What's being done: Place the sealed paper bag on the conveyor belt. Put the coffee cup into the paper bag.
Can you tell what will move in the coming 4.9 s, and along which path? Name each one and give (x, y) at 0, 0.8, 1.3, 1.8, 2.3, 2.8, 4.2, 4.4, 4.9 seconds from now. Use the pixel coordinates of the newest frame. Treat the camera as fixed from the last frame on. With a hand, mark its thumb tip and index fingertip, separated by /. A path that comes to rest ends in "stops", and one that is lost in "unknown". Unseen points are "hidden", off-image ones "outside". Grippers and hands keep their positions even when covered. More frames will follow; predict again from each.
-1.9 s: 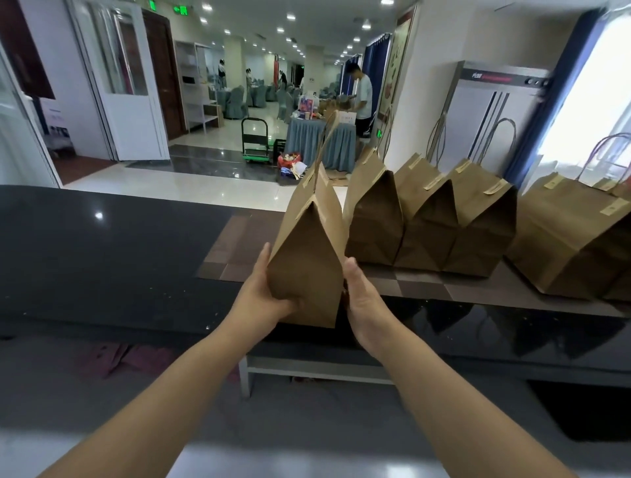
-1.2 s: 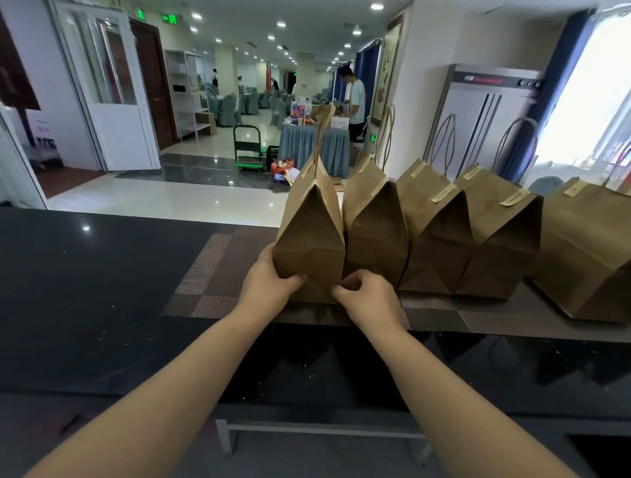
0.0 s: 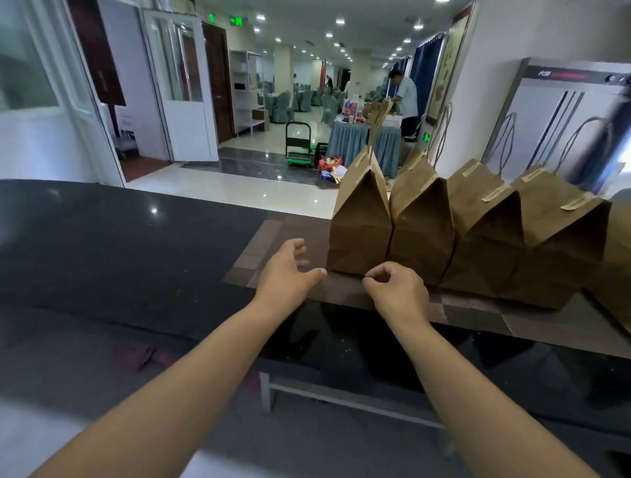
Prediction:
left hand: (325, 269)/(303, 237) outside unknown
right hand: (366, 275)/(365, 277) (88, 424)/(87, 420) outside unknown

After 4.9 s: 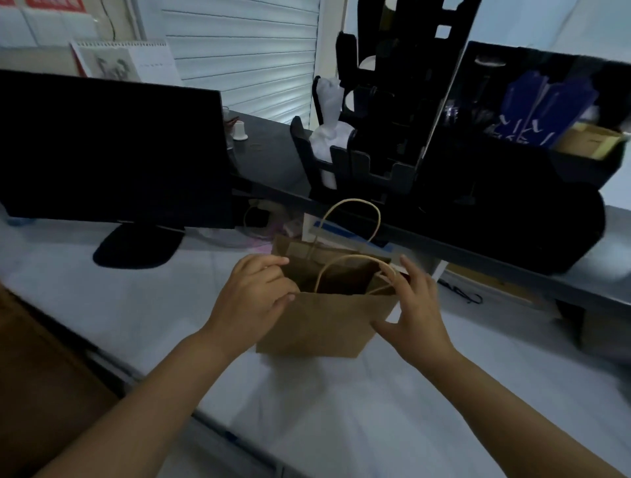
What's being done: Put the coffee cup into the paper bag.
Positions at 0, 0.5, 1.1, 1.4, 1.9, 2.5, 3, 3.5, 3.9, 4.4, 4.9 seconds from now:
brown paper bag with handles: (325, 307) (472, 362) outside outside outside outside outside outside outside outside outside
paper coffee cup with black lid: outside outside outside outside outside outside outside outside outside (629, 402) (604, 401)
left hand: (292, 293)/(294, 295) (422, 325)/(420, 327) (617, 411)/(605, 406) outside outside outside outside outside outside outside outside
right hand: (371, 320)/(380, 265) (504, 383)/(508, 332) outside outside outside outside outside outside outside outside outside/(627, 379)

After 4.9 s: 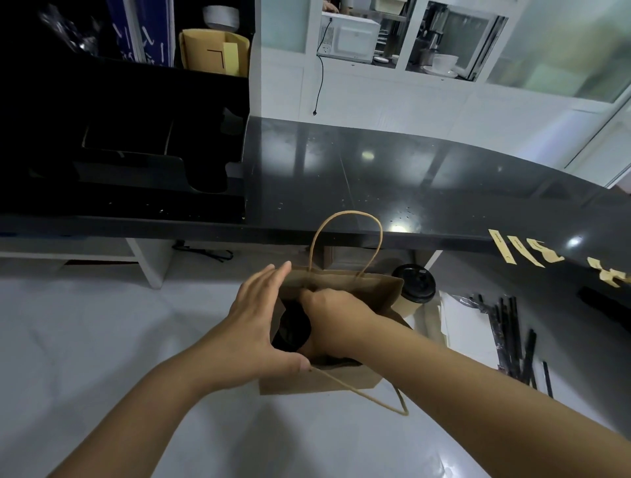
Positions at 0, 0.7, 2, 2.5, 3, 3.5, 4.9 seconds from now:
brown paper bag with handles: (325, 360) (323, 362) (341, 346) (353, 342) (358, 340) (356, 345) (351, 355)
paper coffee cup with black lid: (292, 327) (291, 333) (309, 326) stops
paper coffee cup with black lid: (411, 288) (411, 288) (411, 288) (413, 286) (418, 286) (458, 257) (359, 329)
left hand: (313, 368)/(293, 258) (312, 371)/(293, 257) (327, 340)/(323, 278) (349, 320)/(336, 291) (355, 337)/(343, 280) (358, 349)/(345, 275) (350, 358)/(331, 251)
right hand: (293, 344)/(295, 303) (298, 350)/(290, 302) (402, 271)/(407, 280) (409, 293)/(430, 270) (406, 294)/(428, 267) (454, 260)/(485, 220) (371, 349)/(356, 286)

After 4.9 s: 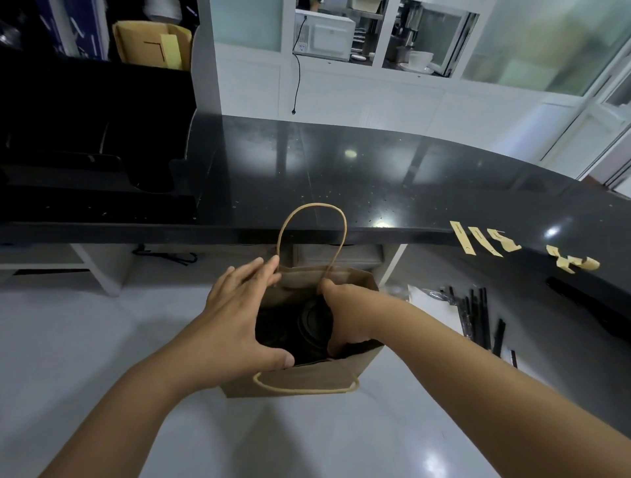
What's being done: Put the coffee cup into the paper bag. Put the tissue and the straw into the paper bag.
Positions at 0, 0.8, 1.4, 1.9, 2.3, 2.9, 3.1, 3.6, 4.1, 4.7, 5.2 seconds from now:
brown paper bag with handles: (299, 355) (300, 348) (299, 344) (294, 351) (303, 351) (350, 350) (361, 348) (371, 348) (371, 348) (371, 348) (364, 352)
paper coffee cup with black lid: (315, 327) (318, 335) (320, 339) (343, 335) (363, 332) stops
white tissue: (437, 309) (437, 309) (437, 309) (437, 309) (437, 309) (439, 314) (440, 312) (440, 315) (445, 309) (443, 309) (459, 310)
left hand: (296, 359)/(276, 248) (294, 354)/(277, 249) (293, 352)/(278, 249) (290, 325)/(275, 252) (268, 314)/(273, 258) (319, 315)/(326, 259) (329, 314)/(336, 260) (333, 280)/(354, 242) (357, 278)/(376, 241) (328, 278)/(340, 254) (335, 328)/(335, 283)
right hand: (326, 348)/(314, 284) (306, 337)/(313, 309) (307, 349)/(307, 324) (317, 330)/(321, 318) (382, 273)/(381, 277) (425, 342)/(434, 324) (414, 338)/(432, 322) (439, 329)/(442, 335) (427, 314)/(431, 318) (432, 317)/(433, 324) (450, 315)/(452, 319)

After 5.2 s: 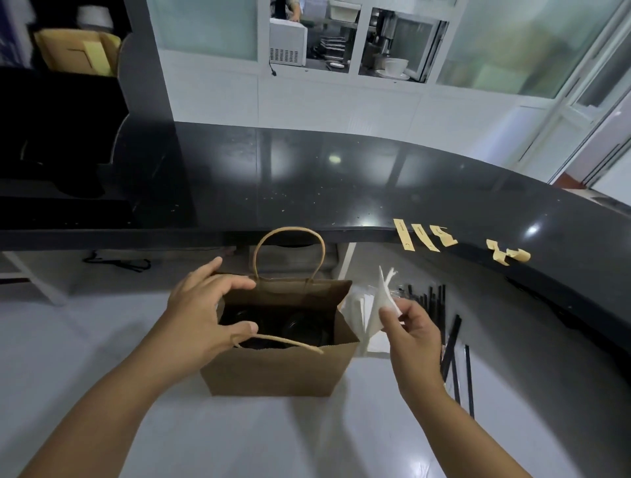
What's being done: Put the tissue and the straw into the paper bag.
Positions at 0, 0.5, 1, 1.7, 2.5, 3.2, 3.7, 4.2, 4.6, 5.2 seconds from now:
brown paper bag with handles: (279, 349) (260, 357) (256, 358) (273, 348) (351, 396) (385, 394) (379, 394) (378, 396) (378, 399) (367, 402)
white tissue: (383, 304) (273, 286) (253, 315) (375, 368) stops
pair of black straws: (462, 379) (462, 379) (462, 379) (462, 379) (462, 379) (469, 378) (471, 401) (469, 402) (478, 354) (387, 334)
left hand: (256, 326)/(256, 281) (242, 339)/(233, 264) (241, 347)/(227, 263) (236, 314)/(210, 248) (305, 335)/(335, 325) (332, 332)/(362, 329) (332, 333)/(360, 332) (331, 337)/(355, 334) (349, 363)/(365, 320) (346, 374)/(336, 264)
right hand: (381, 310)/(381, 313) (264, 310)/(272, 309) (247, 346)/(254, 340) (332, 307)/(350, 321) (414, 376)/(434, 397) (463, 401)/(478, 412) (477, 425)/(483, 433) (466, 425)/(477, 435) (465, 384)/(469, 374) (422, 371)/(414, 369)

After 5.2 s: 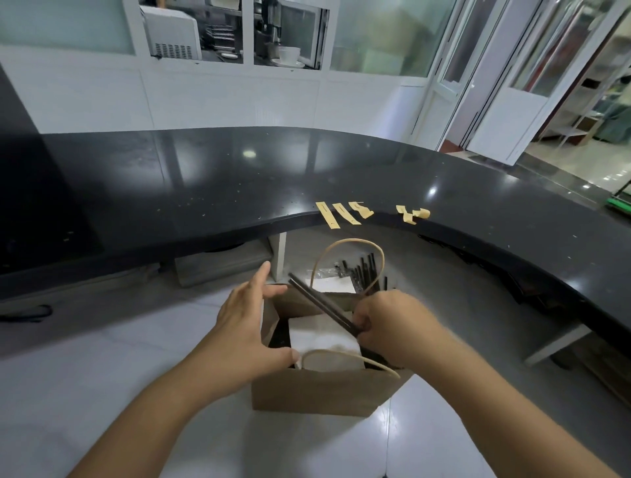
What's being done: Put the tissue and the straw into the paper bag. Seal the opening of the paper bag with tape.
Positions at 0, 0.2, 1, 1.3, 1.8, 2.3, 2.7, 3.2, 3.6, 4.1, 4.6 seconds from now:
brown paper bag with handles: (323, 371) (322, 372) (324, 371) (319, 376) (325, 376) (331, 374) (341, 367) (351, 359) (351, 357) (353, 359) (347, 360)
pair of black straws: (329, 306) (323, 310) (313, 349) (313, 349) hidden hidden hidden hidden hidden hidden hidden
strip of yellow tape: (361, 210) (361, 210) (361, 210) (361, 210) (361, 210) (361, 210) (361, 210) (361, 210) (359, 206) (374, 174) (327, 204)
left hand: (300, 353)/(268, 254) (297, 356)/(267, 255) (278, 376)/(257, 281) (280, 377)/(259, 281) (281, 358)/(282, 321) (282, 349)/(285, 332) (288, 340)/(303, 322) (303, 328)/(311, 318) (303, 326)/(310, 316) (304, 326)/(311, 315) (301, 330)/(308, 315)
right hand: (365, 330)/(358, 330) (369, 321)/(360, 325) (352, 307)/(345, 311) (364, 343)/(337, 281) (349, 338)/(340, 301) (373, 303)/(375, 314) (405, 249)/(394, 267) (377, 218)/(368, 199) (371, 208)/(370, 210) (381, 182)/(380, 184) (346, 205)/(344, 188)

